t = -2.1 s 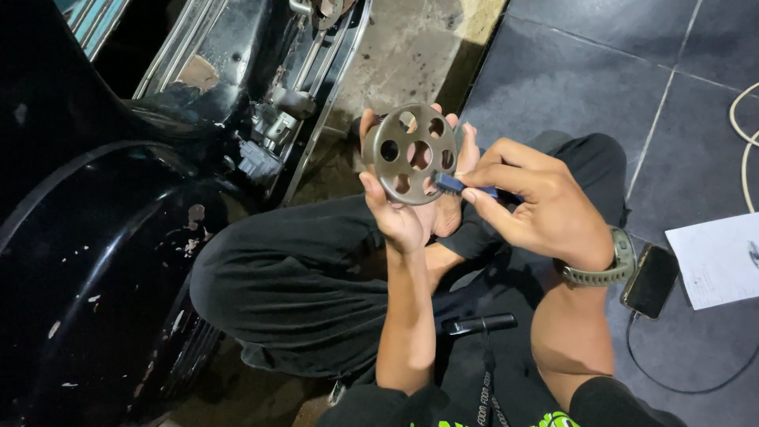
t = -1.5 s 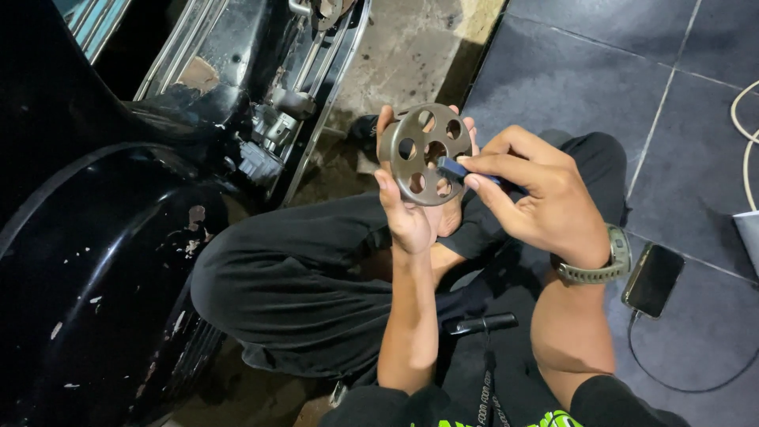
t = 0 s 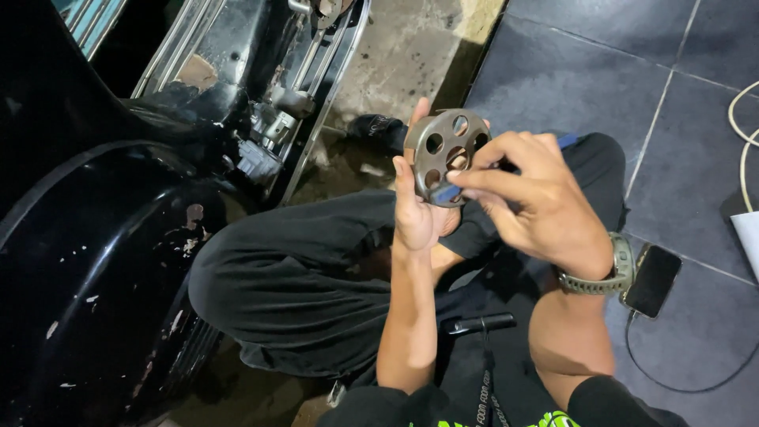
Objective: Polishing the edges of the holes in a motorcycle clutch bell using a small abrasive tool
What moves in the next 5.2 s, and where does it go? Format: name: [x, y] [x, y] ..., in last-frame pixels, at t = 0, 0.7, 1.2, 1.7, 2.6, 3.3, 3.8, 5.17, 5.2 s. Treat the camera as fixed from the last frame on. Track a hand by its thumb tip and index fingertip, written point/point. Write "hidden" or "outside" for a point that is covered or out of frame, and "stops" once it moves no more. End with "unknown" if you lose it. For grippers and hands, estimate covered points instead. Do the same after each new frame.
left hand: [399, 158]/[426, 101] [406, 161]/[424, 106] [405, 159]/[430, 106] [418, 165]/[445, 107] [397, 163]/[440, 109] [400, 170]/[438, 111] [409, 173]/[443, 112] [418, 178]/[446, 114] [416, 177]/[443, 113]
right hand: [478, 199]/[454, 183] [468, 181]/[463, 160] [479, 180]/[467, 159] [472, 185]/[459, 164] [476, 192]/[462, 169] [477, 179]/[481, 161] [478, 171]/[487, 157] [478, 183]/[493, 175] [477, 189]/[491, 178]

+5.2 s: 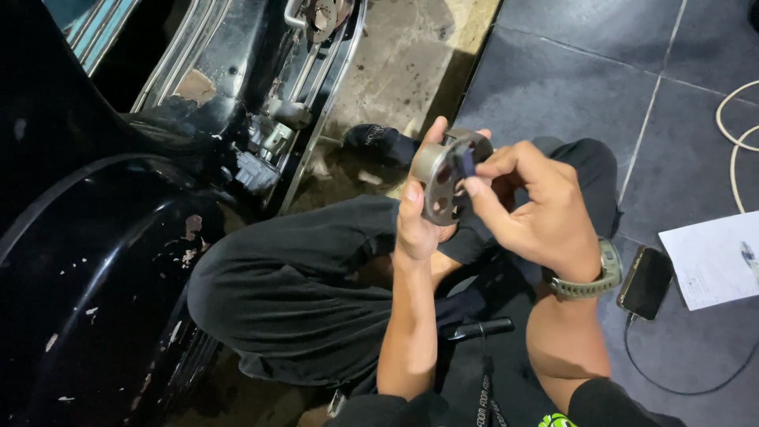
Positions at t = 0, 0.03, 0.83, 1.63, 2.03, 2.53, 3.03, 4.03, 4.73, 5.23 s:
small blue brush: [479, 176] [477, 184] [475, 186] [472, 182] [474, 180] [472, 181] [489, 173] [514, 147] [498, 154] [507, 150]
left hand: [416, 185]/[443, 121] [414, 184]/[440, 120] [413, 186]/[446, 123] [408, 186]/[430, 124] [410, 194]/[438, 128] [407, 194]/[440, 124] [415, 193]/[458, 124] [392, 175]/[441, 123] stops
right hand: [474, 190]/[490, 181] [474, 195]/[487, 184] [471, 196]/[484, 190] [468, 192]/[483, 189] [471, 182]/[480, 183] [466, 185]/[479, 181] [484, 170]/[488, 166] [513, 159]/[515, 147] [495, 167]/[494, 158] [501, 160]/[499, 152]

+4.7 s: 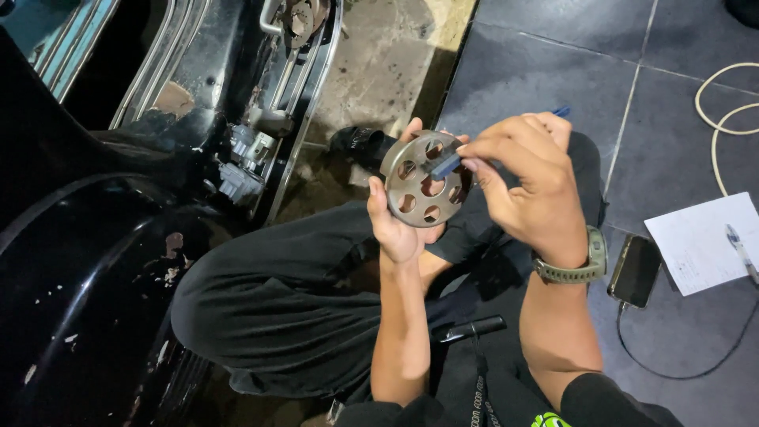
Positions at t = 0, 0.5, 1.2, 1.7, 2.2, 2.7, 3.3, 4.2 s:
round metal clutch bell with holes: [426, 179] [426, 179] [428, 179] [421, 180] [404, 183] [402, 184] [409, 184] [391, 184]
small blue brush: [472, 154] [481, 149] [486, 149] [504, 136] [463, 173] [479, 164] [468, 176] [446, 187]
left hand: [374, 178]/[419, 123] [372, 178]/[418, 127] [379, 185]/[422, 124] [363, 186]/[413, 123] [350, 199]/[389, 128] [348, 203]/[384, 128] [362, 205]/[391, 128] [340, 206]/[364, 134]
right hand: [470, 167]/[468, 158] [476, 160]/[473, 152] [482, 158]/[477, 150] [504, 148]/[497, 135] [453, 188]/[448, 175] [476, 174]/[472, 165] [463, 187]/[456, 175] [444, 201]/[430, 189]

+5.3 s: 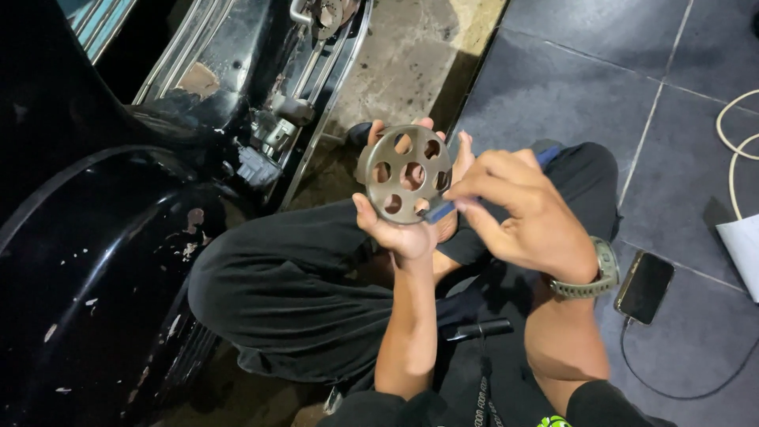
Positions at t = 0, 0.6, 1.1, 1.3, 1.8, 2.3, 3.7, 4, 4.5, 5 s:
small blue brush: [467, 198] [466, 192] [472, 200] [458, 198] [471, 201] [496, 187] [498, 185] [472, 190] [470, 186] [489, 177]
left hand: [355, 194]/[380, 124] [358, 196]/[373, 128] [354, 198]/[370, 131] [363, 200]/[376, 133] [354, 200]/[368, 134] [345, 202]/[362, 134] [362, 217]/[364, 140] [393, 229]/[368, 144] [359, 225]/[367, 139] [350, 207]/[373, 136]
right hand: [466, 212]/[453, 201] [463, 197]/[457, 185] [469, 205]/[461, 191] [459, 202]/[451, 187] [467, 209]/[461, 195] [493, 197]/[483, 180] [491, 199]/[486, 180] [465, 204]/[457, 187] [467, 201]/[458, 184] [483, 190]/[474, 168]

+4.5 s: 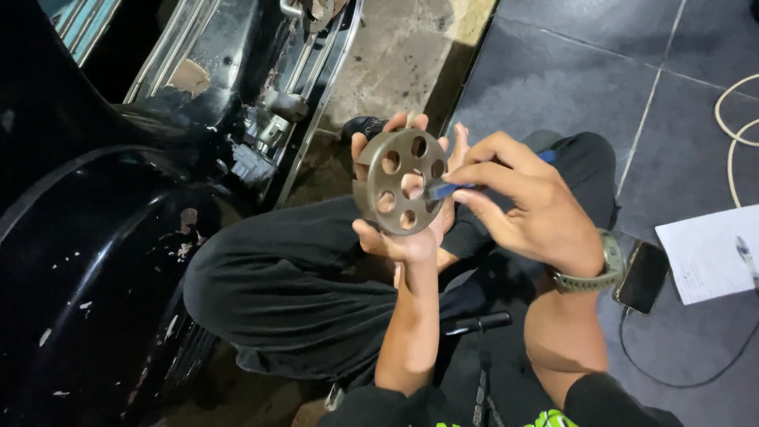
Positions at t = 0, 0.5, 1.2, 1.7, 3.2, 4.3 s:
small blue brush: [467, 184] [487, 174] [471, 175] [468, 174] [490, 151] [479, 167]
left hand: [355, 225]/[362, 138] [346, 207]/[368, 135] [365, 220]/[379, 137] [358, 221]/[367, 139] [372, 232]/[365, 149] [370, 243]/[370, 149]
right hand: [464, 199]/[455, 182] [480, 188]/[471, 165] [472, 194]/[455, 175] [466, 187]/[453, 169] [482, 174]/[465, 155] [472, 192]/[459, 173]

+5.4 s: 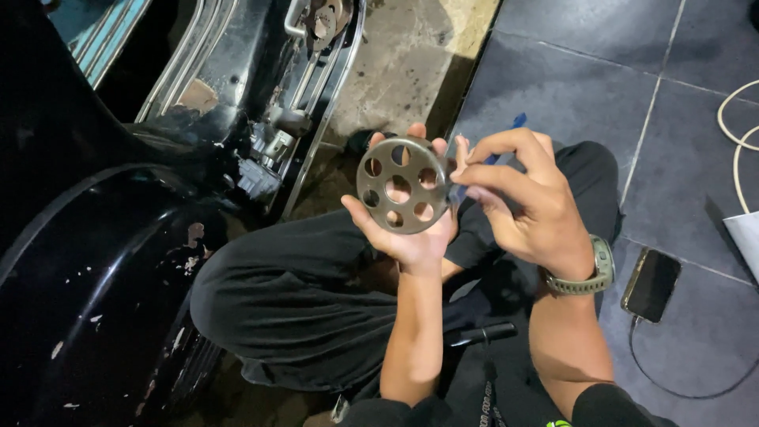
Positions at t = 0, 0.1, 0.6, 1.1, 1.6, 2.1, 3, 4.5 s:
small blue brush: [485, 163] [485, 161] [485, 160] [483, 170] [475, 193] [484, 176] [471, 194] [482, 182]
left hand: [345, 195]/[377, 139] [343, 194]/[375, 137] [343, 190]/[382, 135] [341, 191]/[387, 136] [338, 190]/[384, 135] [343, 193]/[394, 135] [340, 190]/[375, 134] [349, 199]/[379, 136]
right hand: [476, 198]/[460, 182] [473, 198]/[459, 183] [479, 198]/[461, 181] [475, 186]/[466, 172] [472, 206]/[463, 185] [478, 186]/[469, 165] [473, 209]/[456, 192] [475, 194]/[464, 177]

